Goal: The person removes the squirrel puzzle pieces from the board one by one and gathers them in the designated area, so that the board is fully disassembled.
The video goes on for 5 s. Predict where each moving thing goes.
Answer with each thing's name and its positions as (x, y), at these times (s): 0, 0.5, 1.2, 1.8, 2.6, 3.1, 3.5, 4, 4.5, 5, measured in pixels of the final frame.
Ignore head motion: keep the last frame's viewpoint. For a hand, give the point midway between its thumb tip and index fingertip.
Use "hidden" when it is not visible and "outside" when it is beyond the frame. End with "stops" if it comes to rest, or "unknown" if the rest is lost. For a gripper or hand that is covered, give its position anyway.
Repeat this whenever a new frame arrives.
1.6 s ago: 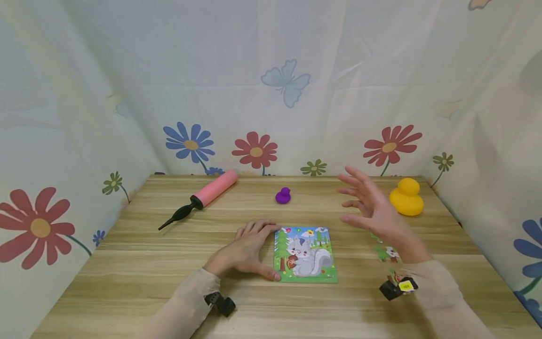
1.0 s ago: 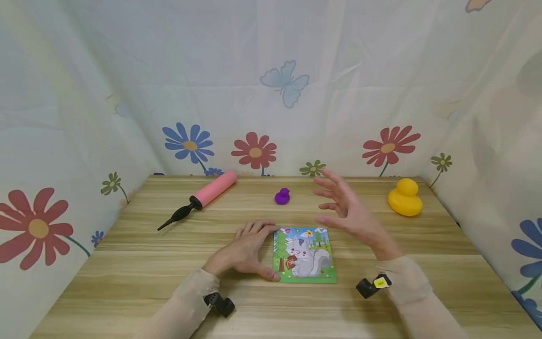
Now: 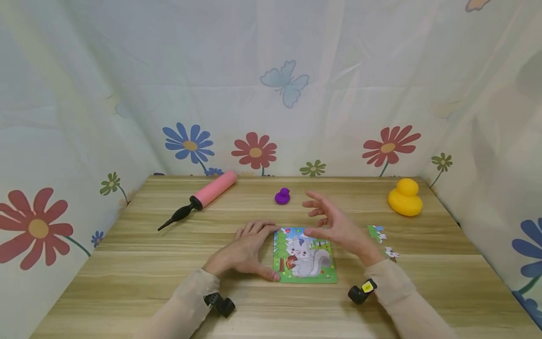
blue sky puzzle piece with squirrel ear: (300, 235) (300, 235) (300, 235) (300, 235) (300, 235) (300, 236) (300, 235) (300, 235) (301, 235) (308, 220)
right hand: (298, 209) (291, 225) (288, 236) (287, 240) (287, 241) (287, 241) (288, 238) (291, 236) (292, 235) (303, 220)

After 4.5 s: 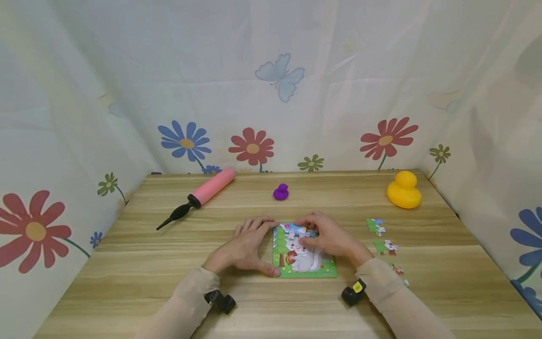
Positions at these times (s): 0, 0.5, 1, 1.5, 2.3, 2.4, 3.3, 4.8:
blue sky puzzle piece with squirrel ear: (300, 231) (307, 216) (329, 201) (350, 200) (355, 221) (354, 222) (355, 225) (355, 226)
right hand: (291, 231) (301, 216) (323, 202) (343, 202) (347, 220) stops

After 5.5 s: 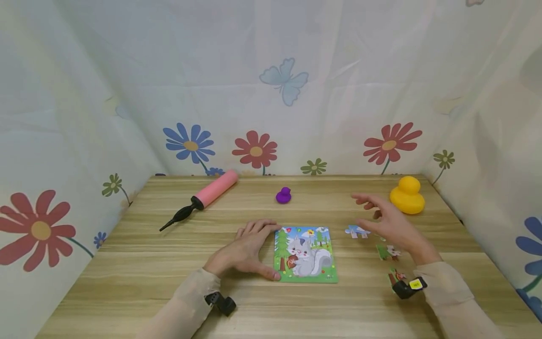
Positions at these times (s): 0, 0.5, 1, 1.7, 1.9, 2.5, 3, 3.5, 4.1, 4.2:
right hand: (346, 207) (332, 197) (325, 197) (304, 218) (301, 225) (296, 242) stops

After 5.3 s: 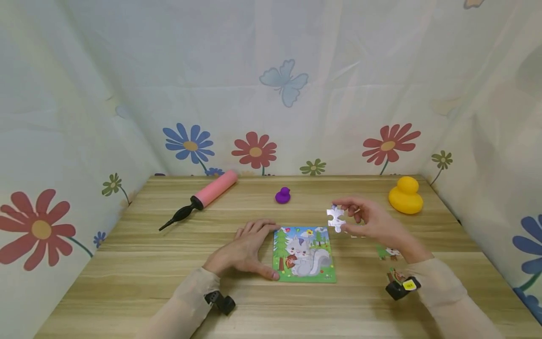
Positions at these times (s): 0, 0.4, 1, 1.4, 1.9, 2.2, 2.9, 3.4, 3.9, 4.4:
squirrel face puzzle piece: (336, 218) (353, 220) (363, 230) (365, 242) (364, 249) stops
right hand: (329, 215) (347, 215) (356, 226) (358, 237) (357, 244) (357, 245) (358, 246) (358, 244) (360, 238) (362, 216)

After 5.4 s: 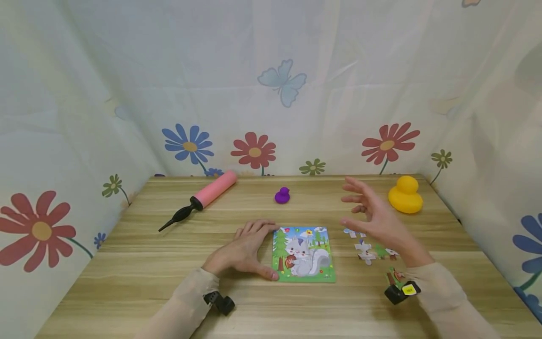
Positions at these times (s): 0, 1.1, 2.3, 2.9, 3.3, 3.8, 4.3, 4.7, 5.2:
right hand: (336, 198) (300, 232) (294, 264) stops

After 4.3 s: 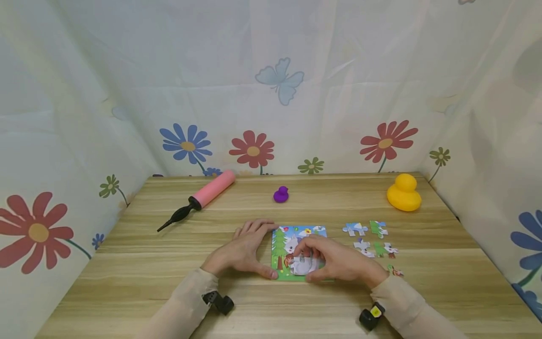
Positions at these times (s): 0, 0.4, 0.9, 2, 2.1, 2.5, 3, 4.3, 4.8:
white squirrel body puzzle piece: (302, 266) (303, 266) (302, 265) (318, 238) (326, 232) (355, 223) (370, 236) (372, 277) (372, 277)
right hand: (293, 265) (294, 265) (293, 264) (311, 237) (316, 231) (345, 221) (360, 234) (362, 272) (362, 273)

